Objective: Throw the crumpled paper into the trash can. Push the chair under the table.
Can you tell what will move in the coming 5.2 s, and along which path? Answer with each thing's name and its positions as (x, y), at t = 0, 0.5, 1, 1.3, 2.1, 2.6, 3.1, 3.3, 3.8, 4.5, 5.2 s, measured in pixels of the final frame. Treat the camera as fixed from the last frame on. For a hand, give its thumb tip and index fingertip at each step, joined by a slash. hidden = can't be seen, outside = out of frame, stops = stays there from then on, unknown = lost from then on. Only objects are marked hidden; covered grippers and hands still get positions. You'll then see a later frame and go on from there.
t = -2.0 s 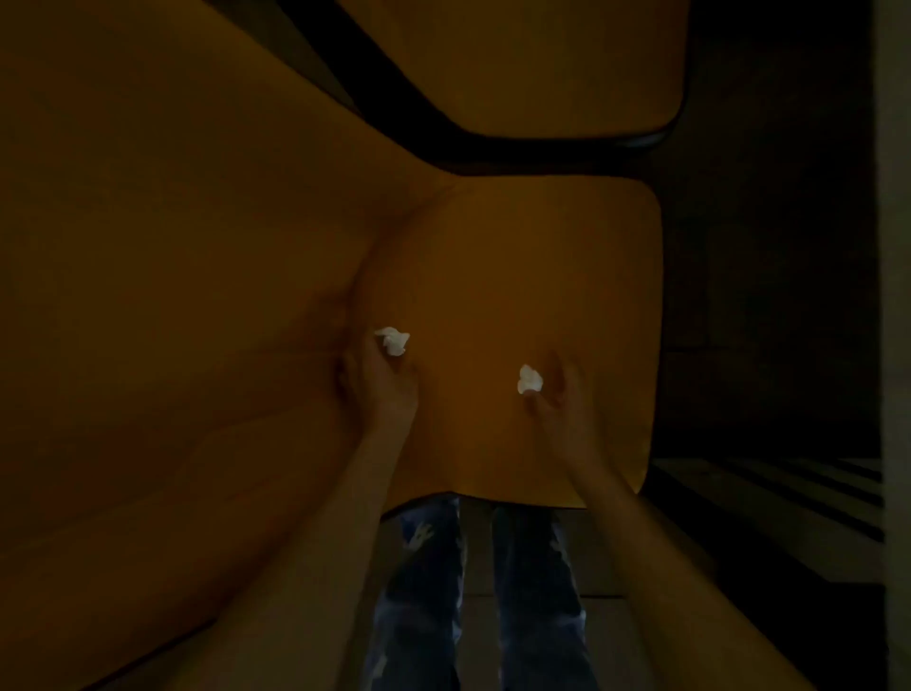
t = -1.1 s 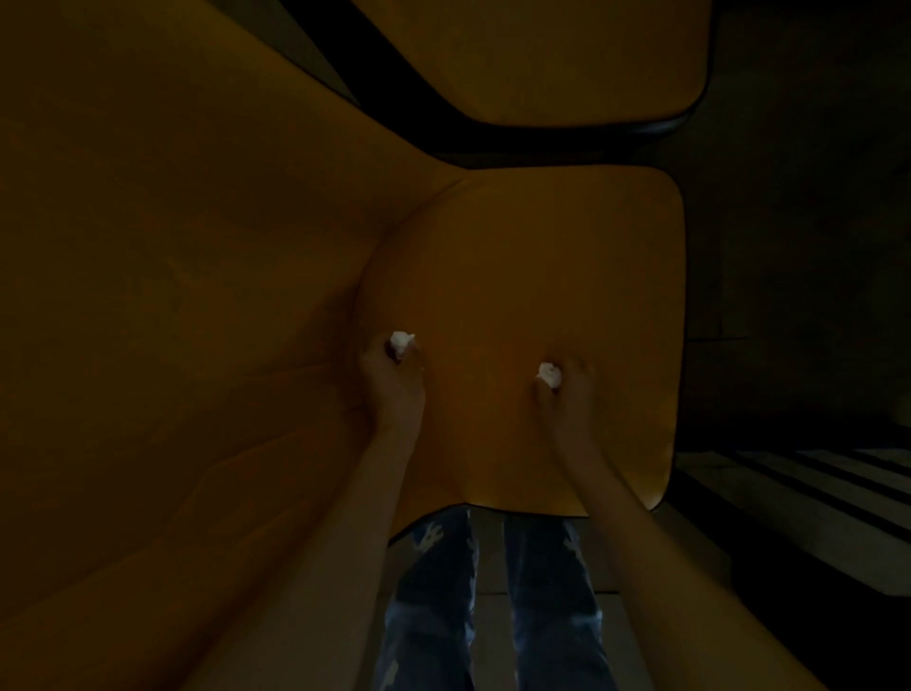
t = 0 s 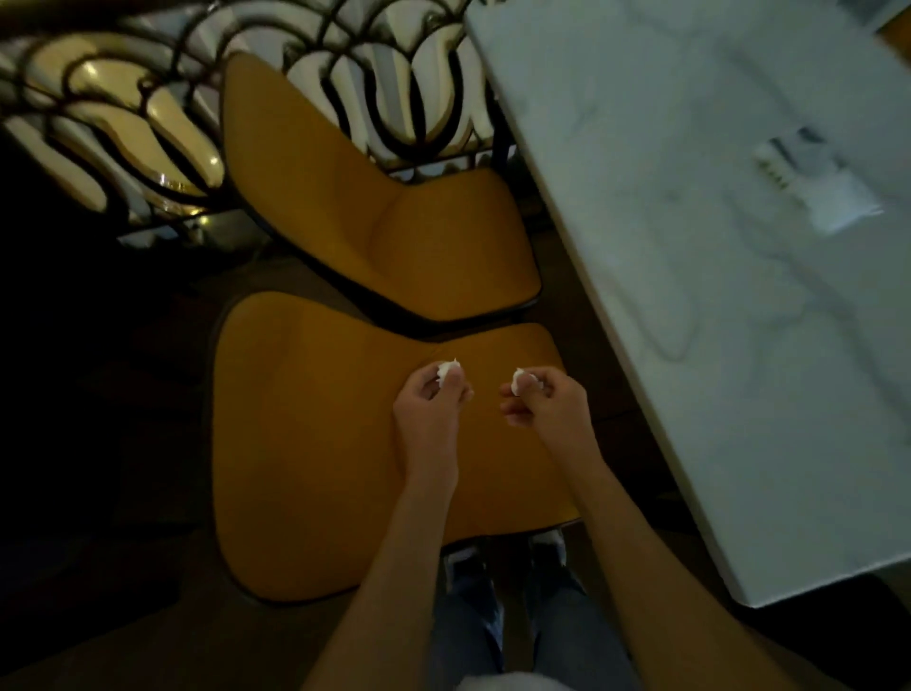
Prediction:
crumpled white paper ball: (447, 370) (607, 380) outside outside outside (861, 608) (825, 603) (837, 606) hidden hidden hidden
crumpled white paper ball: (520, 379) (688, 401) outside outside outside (908, 665) (860, 643) (855, 623) hidden hidden hidden
left hand: (456, 368)/(453, 365) (622, 384)/(612, 375) outside outside outside (866, 611)/(862, 605) (830, 606)/(826, 601) (829, 605)/(817, 598) outside outside outside
right hand: (520, 373)/(514, 376) (695, 398)/(677, 397) outside outside outside outside/(903, 661) (864, 644)/(860, 642) (868, 645)/(853, 642) outside outside outside

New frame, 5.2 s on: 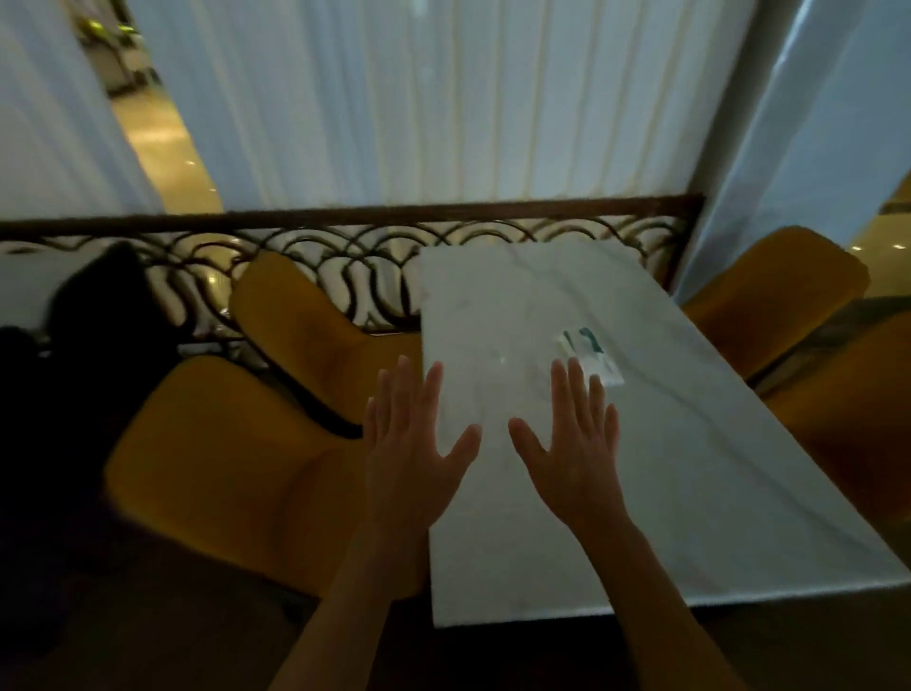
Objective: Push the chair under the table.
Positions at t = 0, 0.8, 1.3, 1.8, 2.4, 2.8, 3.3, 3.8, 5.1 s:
left hand: (477, 423)/(431, 361) outside outside outside (64, 248)/(65, 223) (164, 254)/(182, 230) (218, 300)/(260, 281) (201, 340)/(254, 337) (201, 378)/(227, 377)
right hand: (513, 417)/(562, 361) outside/(20, 336) outside (30, 296)/(65, 261) (88, 256)/(132, 236) (178, 266)/(222, 257) (233, 331)/(270, 342) (192, 402)/(211, 427) (148, 460)/(147, 491)

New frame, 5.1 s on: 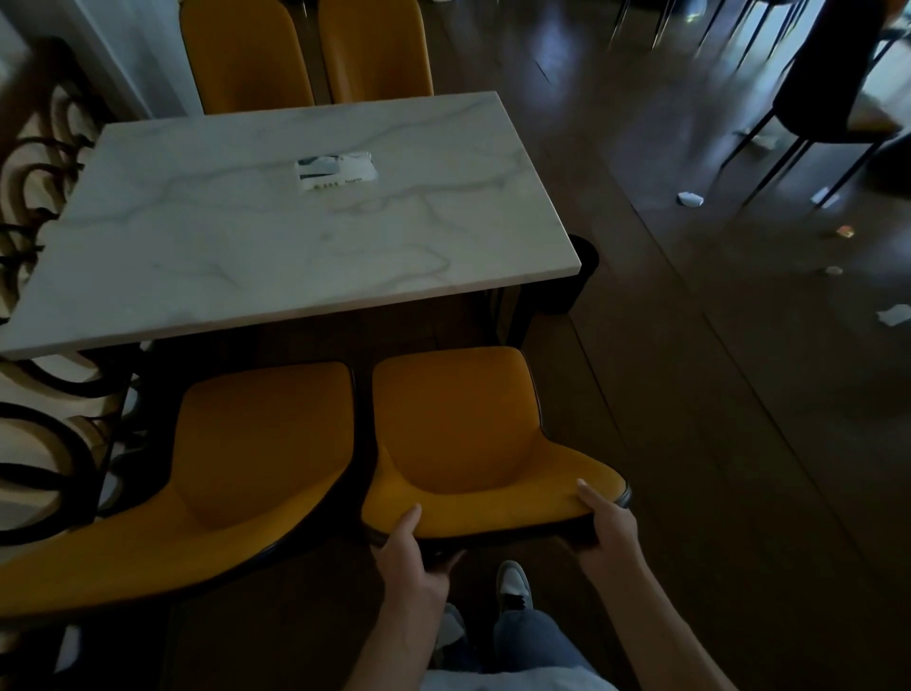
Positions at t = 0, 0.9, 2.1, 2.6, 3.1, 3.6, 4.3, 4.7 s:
mustard yellow chair: (470, 463) (470, 463) (470, 463) (464, 290) (463, 311) (454, 324) stops
left hand: (426, 505)/(396, 500) (434, 392)/(411, 396) (416, 342)/(399, 349) (411, 302)/(395, 311) (407, 291)/(395, 302) (413, 272)/(368, 273) (278, 319)/(202, 289) outside
right hand: (569, 483)/(584, 489) (559, 369)/(576, 363) (531, 320)/(548, 322) (519, 283)/(536, 286) (516, 270)/(531, 280) (520, 263)/(548, 236) (368, 289)/(383, 236) (3, 515)/outside

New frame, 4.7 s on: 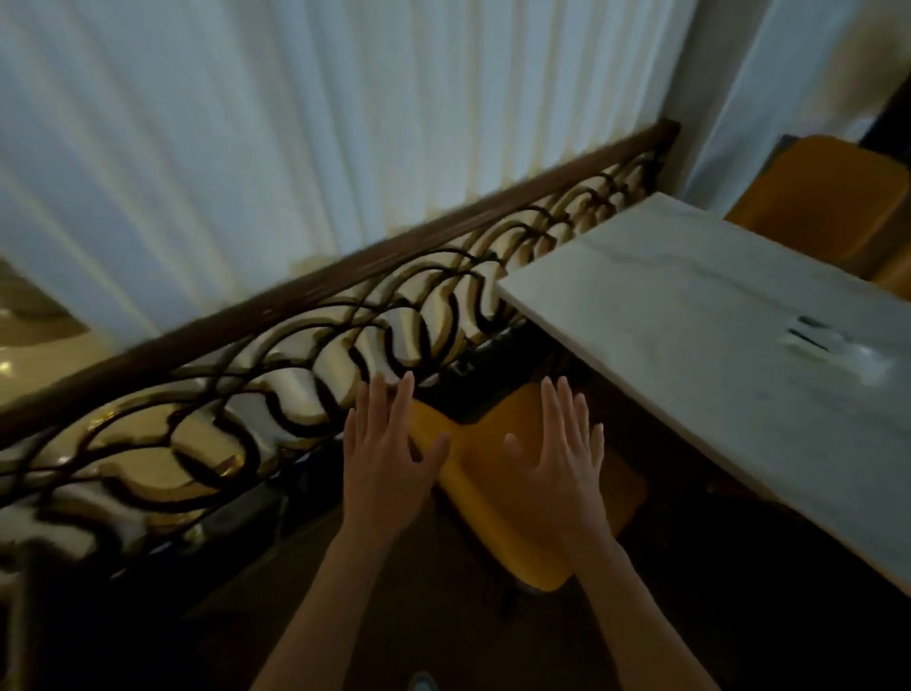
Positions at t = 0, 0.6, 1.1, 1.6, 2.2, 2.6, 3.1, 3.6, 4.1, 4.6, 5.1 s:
mustard yellow chair: (498, 492) (498, 492) (498, 492) (498, 492) (498, 492) (496, 480) (494, 477) (527, 443) (568, 423) (585, 408) (598, 392)
left hand: (445, 430)/(403, 374) (227, 415)/(170, 382) (322, 305)/(292, 271) (417, 330)/(420, 294) (422, 412)/(402, 384) (425, 422)/(416, 426) (429, 423)/(415, 405) (475, 391)/(461, 374) (524, 370)/(505, 363) (546, 359)/(524, 354) (565, 342)/(540, 341)
right hand: (509, 434)/(549, 378) (277, 388)/(298, 335) (358, 315)/(390, 284) (464, 372)/(518, 362) (500, 513)/(564, 561) (502, 523)/(517, 571) (496, 519)/(507, 549) (547, 480)/(554, 494) (605, 444)/(615, 461) (632, 423)/(643, 446) (651, 403)/(657, 425)

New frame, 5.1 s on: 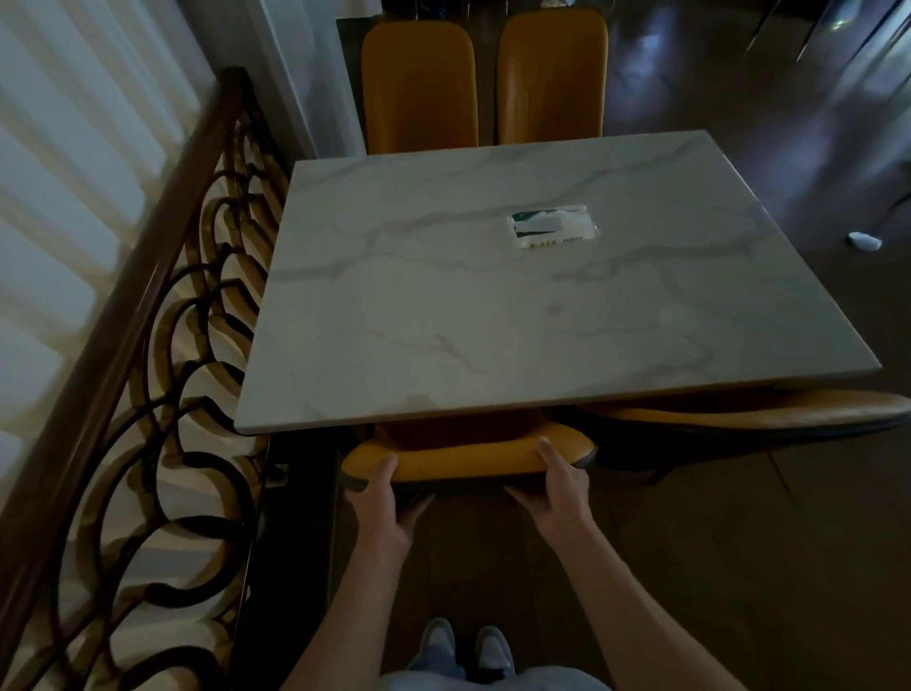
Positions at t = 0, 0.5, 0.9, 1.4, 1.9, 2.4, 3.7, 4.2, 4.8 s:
left hand: (400, 456)/(367, 467) (400, 452)/(372, 459) (378, 455)/(320, 466) (391, 419)/(324, 334) (530, 444)/(473, 342) outside outside outside outside
right hand: (533, 441)/(547, 444) (529, 435)/(541, 442) (538, 441)/(600, 430) (460, 403)/(523, 327) (599, 450)/(686, 384) outside outside outside outside

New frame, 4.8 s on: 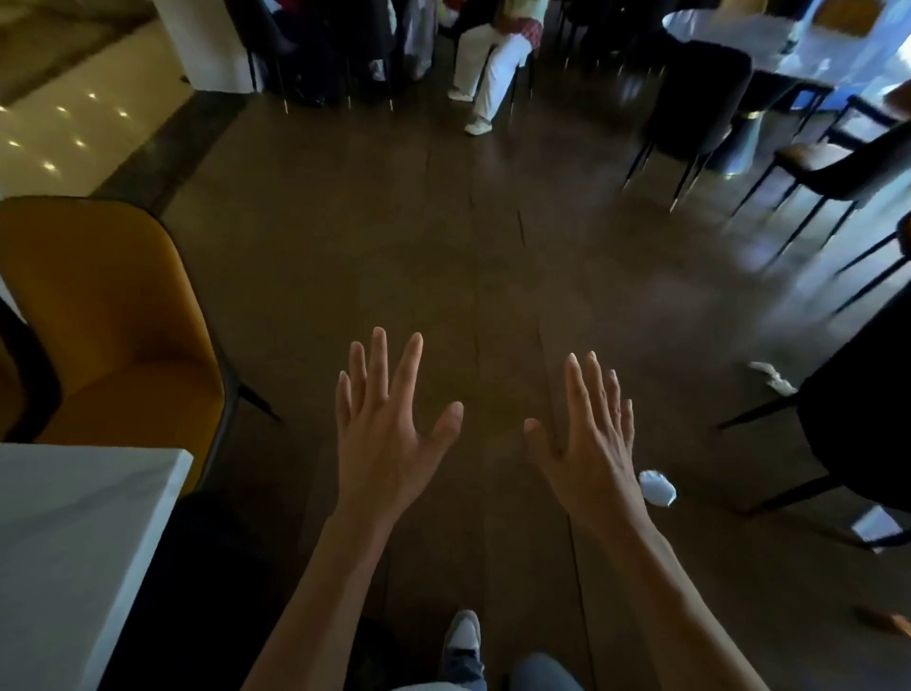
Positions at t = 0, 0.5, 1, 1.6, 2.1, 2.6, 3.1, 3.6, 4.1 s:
left hand: (459, 399)/(411, 334) (414, 226)/(372, 190) (314, 124)/(265, 104) (114, 89)/(51, 73) (18, 70)/outside outside outside (6, 131)/(6, 131) (37, 146)/(70, 179)
right hand: (534, 419)/(576, 355) (467, 227)/(486, 188) (351, 120)/(356, 90) (146, 72)/(132, 45) (35, 60)/(11, 45) outside outside outside outside

